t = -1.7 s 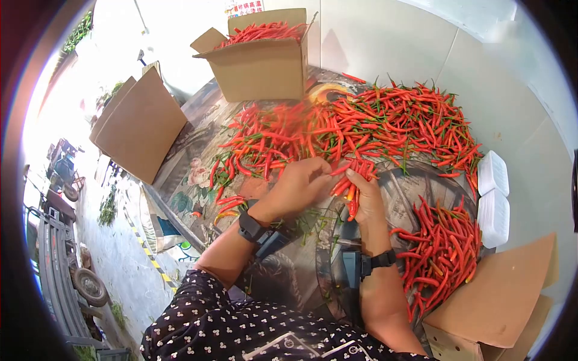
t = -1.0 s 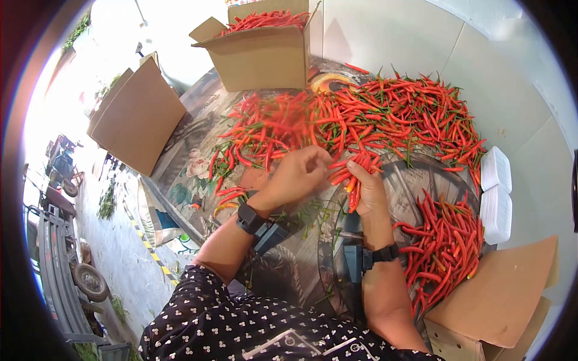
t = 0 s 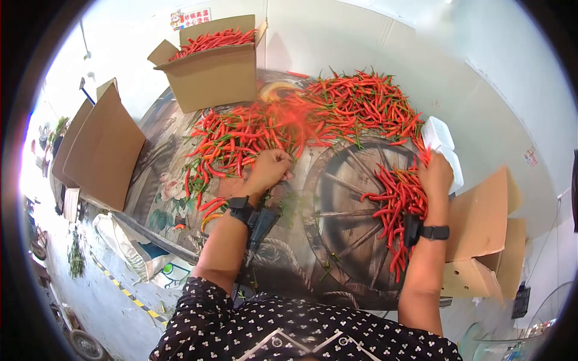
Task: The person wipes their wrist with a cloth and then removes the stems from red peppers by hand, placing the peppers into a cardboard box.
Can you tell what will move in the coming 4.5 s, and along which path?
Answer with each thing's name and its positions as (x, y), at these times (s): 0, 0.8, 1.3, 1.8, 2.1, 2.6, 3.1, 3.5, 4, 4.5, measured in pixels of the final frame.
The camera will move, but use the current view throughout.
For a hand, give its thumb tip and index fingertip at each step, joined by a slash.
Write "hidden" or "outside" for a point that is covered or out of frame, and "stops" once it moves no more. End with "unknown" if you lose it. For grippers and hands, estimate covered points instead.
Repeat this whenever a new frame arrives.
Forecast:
small bunch of red chili peppers: hidden hidden (314, 161) (345, 141) (332, 145) (324, 150) (322, 153) (330, 154) stops
curved red chili pepper: hidden hidden (293, 192) (293, 192) (293, 192) (293, 192) (293, 192) (293, 192) (300, 172) (312, 165)
left hand: (288, 163)/(290, 164) (288, 163)/(290, 163) (288, 160)/(290, 161) (291, 164)/(291, 165) (303, 163)/(302, 163) (307, 169)/(305, 170) (301, 165)/(296, 166) (290, 167)/(286, 164) (297, 180)/(293, 176) (304, 175)/(300, 180)
right hand: (418, 162)/(425, 156) (318, 121)/(333, 105) (312, 168)/(311, 159) (351, 141)/(337, 141) (338, 145)/(325, 147) (319, 157)/(314, 154) (324, 153)/(313, 153) (333, 150)/(327, 150) (324, 156)/(317, 154) (317, 159)/(315, 155)

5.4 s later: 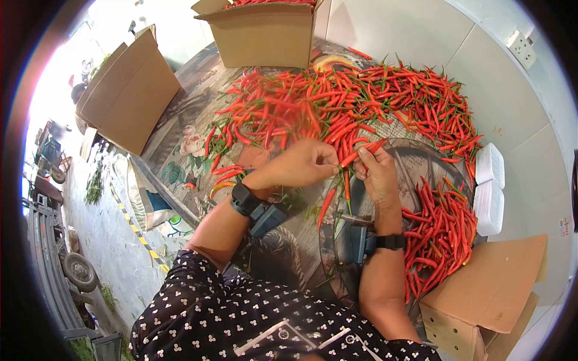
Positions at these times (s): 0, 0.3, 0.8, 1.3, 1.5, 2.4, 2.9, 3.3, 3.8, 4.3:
small bunch of red chili peppers: (373, 147) (377, 152) (378, 155) (376, 151) (377, 152) (371, 157) (375, 151) (375, 157) (368, 165) (372, 160)
long red chili pepper: (326, 206) (326, 207) (333, 203) (351, 157) (350, 155) hidden hidden hidden hidden hidden
left hand: (334, 173)/(328, 174) (325, 193)/(326, 187) (322, 186)/(329, 181) (335, 168)/(336, 161) (335, 165)/(338, 157) (326, 153)/(326, 155) (320, 145)/(316, 150) (322, 169)/(319, 163) (328, 157)/(324, 159) (338, 164)/(332, 167)
right hand: (363, 149)/(358, 146) (379, 145)/(371, 145) (373, 149)/(368, 145) (358, 153)/(354, 147) (361, 152)/(357, 145) (348, 159)/(349, 151) (360, 152)/(359, 145) (383, 142)/(373, 147) (362, 150)/(357, 158) (368, 150)/(363, 147)

